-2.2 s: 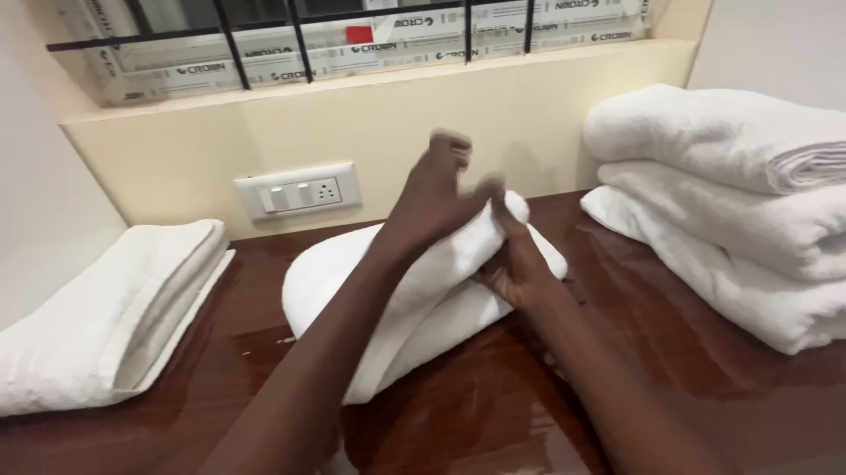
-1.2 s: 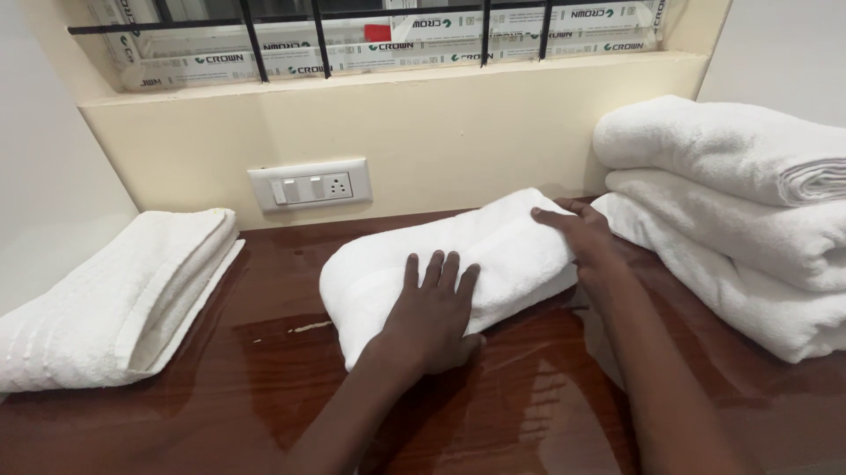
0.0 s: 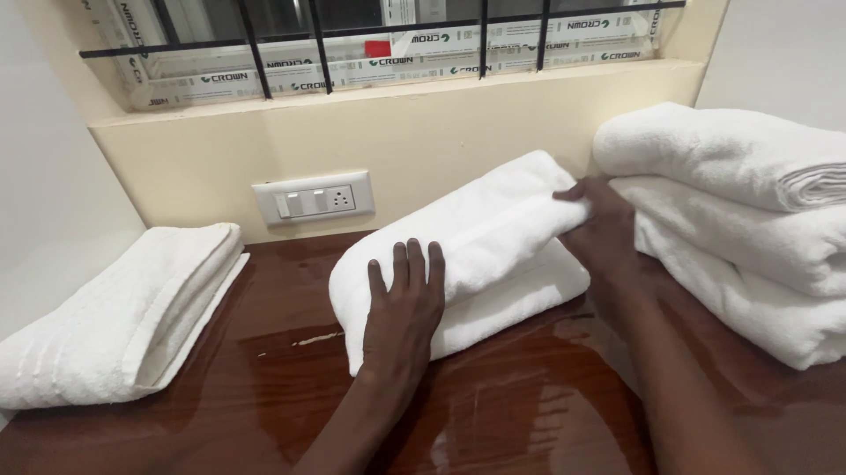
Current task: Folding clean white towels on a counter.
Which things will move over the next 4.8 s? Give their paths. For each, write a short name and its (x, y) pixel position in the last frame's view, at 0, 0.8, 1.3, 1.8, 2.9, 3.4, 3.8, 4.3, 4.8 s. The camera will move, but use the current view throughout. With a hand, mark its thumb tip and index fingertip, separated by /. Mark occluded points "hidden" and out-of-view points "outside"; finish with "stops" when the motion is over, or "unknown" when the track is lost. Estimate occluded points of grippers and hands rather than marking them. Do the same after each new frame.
white bath towel: (456, 261) (452, 281) (460, 295) (456, 294) (448, 331) (428, 308) (416, 289) (437, 327) (458, 323)
left hand: (412, 308)/(428, 246) (384, 312)/(422, 268) (432, 277)/(420, 244) (435, 275)/(420, 250) (462, 301)/(441, 258) (497, 329)/(487, 247) (494, 243)/(476, 188) (410, 268)/(404, 251) (494, 328)/(454, 287)
right hand: (547, 223)/(561, 196) (589, 270)/(560, 255) (425, 245)/(432, 249) (476, 256)/(499, 233) (516, 246)/(596, 228) (537, 215)/(509, 235) (545, 201)/(509, 216) (485, 243)/(479, 247) (464, 258)/(425, 259)

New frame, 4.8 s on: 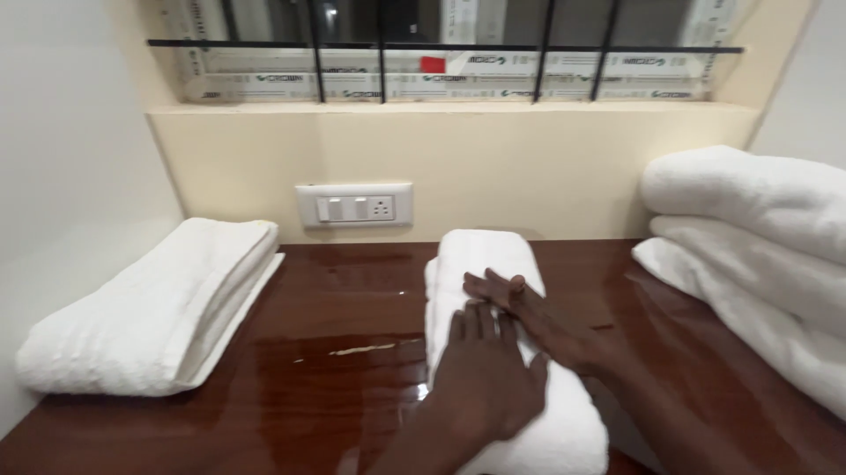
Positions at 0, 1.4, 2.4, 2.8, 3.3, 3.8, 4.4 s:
white bath towel: (502, 350) (462, 331) (462, 323) (458, 320) (453, 323) (459, 301) (454, 318)
left hand: (543, 359)/(497, 311) (457, 320)/(449, 277) (466, 311)/(424, 270) (493, 349)/(455, 278) (480, 323)/(447, 286) (454, 337)/(462, 283) (444, 344)/(453, 286)
right hand: (517, 284)/(467, 279) (457, 331)/(459, 286) (536, 282)/(566, 267) (600, 346)/(556, 285) (581, 250)/(627, 260) (566, 255)/(572, 230) (553, 278)/(574, 263)

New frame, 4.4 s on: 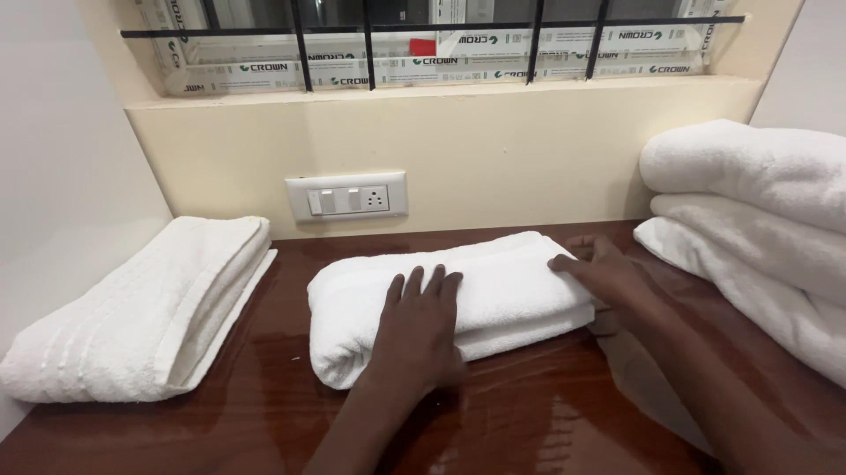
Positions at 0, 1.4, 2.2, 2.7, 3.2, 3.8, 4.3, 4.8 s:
white bath towel: (452, 303) (452, 312) (458, 309) (467, 308) (448, 292) (404, 275) (15, 277) (25, 290)
left hand: (441, 329)/(449, 272) (395, 288)/(348, 258) (377, 283)/(349, 295) (377, 287)/(364, 289) (349, 277)/(370, 279) (348, 259)/(275, 248) outside outside
right hand: (551, 262)/(573, 246) (522, 269)/(547, 255) (543, 265)/(569, 259) (554, 260)/(566, 279) (571, 223)/(546, 236) (473, 236)/(497, 241) (156, 199)/(182, 214) (137, 236)/(193, 248)

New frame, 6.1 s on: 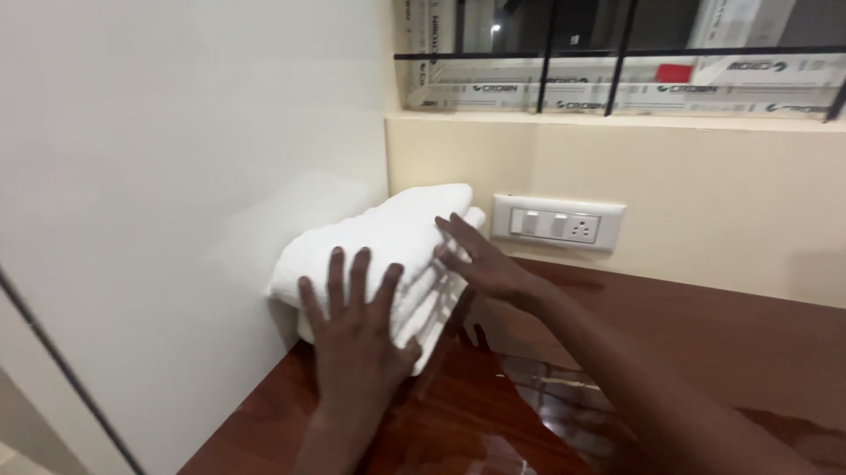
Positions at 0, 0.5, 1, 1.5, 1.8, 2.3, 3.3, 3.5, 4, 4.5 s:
white bath towel: outside outside outside outside outside (822, 334) outside outside outside outside
left hand: (412, 340)/(401, 262) (431, 346)/(417, 270) (491, 350)/(475, 301) (800, 407)/(784, 343) (788, 425)/(762, 369) (536, 269)/(554, 302) (618, 331)/(626, 312) outside outside (738, 428)/(735, 349)
right hand: (441, 245)/(440, 216) (414, 249)/(425, 227) (560, 275)/(577, 227) outside outside (845, 431)/(838, 325) outside outside outside (820, 387)/(842, 377)

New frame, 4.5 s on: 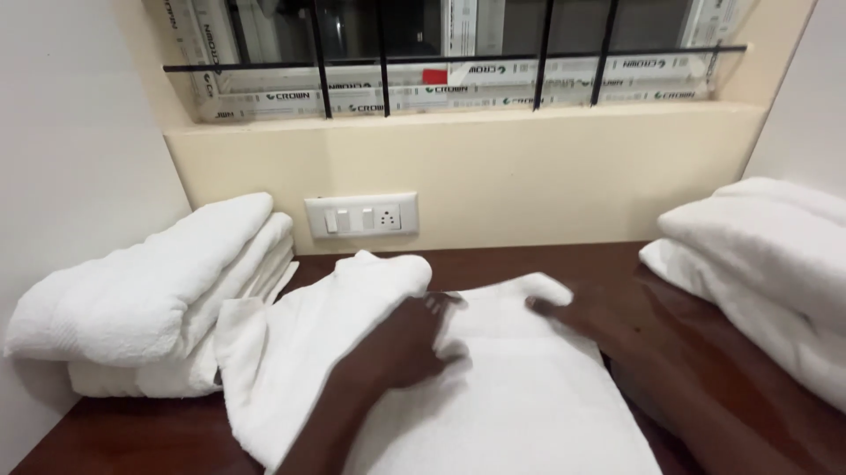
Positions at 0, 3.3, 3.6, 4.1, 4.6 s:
white bath towel: (443, 383) (479, 101) (431, 252) (455, 347) (459, 289)
left hand: (458, 343)/(457, 287) (187, 28)/(177, 4) (340, 213)/(321, 197) (319, 322)/(308, 308) (340, 240)/(331, 229)
right hand: (531, 300)/(551, 290) (727, 33)/(722, 20) (538, 170)/(549, 151) (617, 319)/(616, 301) (573, 226)/(585, 212)

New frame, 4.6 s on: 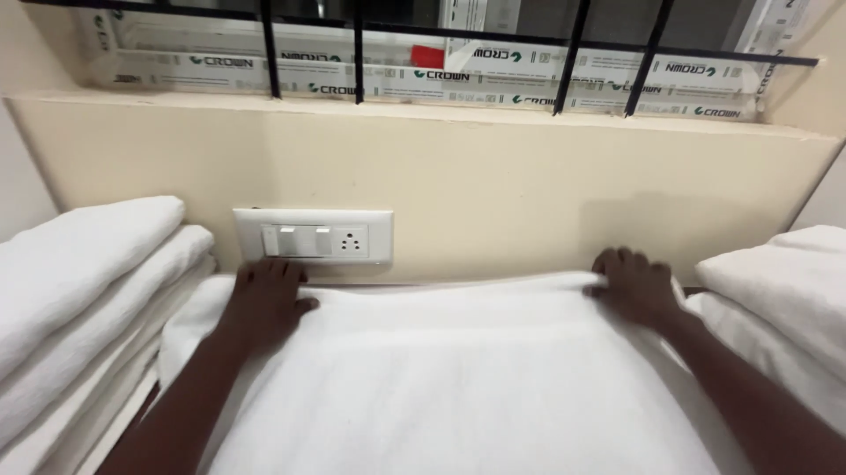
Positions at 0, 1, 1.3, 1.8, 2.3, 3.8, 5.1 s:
white bath towel: (456, 385) (419, 422) (407, 423) (438, 420) (434, 419) (467, 436) (445, 405)
left hand: (307, 295)/(297, 279) (284, 347)/(251, 309) (285, 352)/(262, 308) (298, 350)/(269, 301) (288, 338)/(262, 302) (286, 352)/(254, 322) (238, 324)/(252, 292)
right hand: (587, 290)/(602, 274) (501, 368)/(518, 322) (536, 374)/(519, 336) (592, 337)/(566, 312) (565, 348)/(555, 312) (655, 367)/(642, 337) (631, 319)/(593, 293)

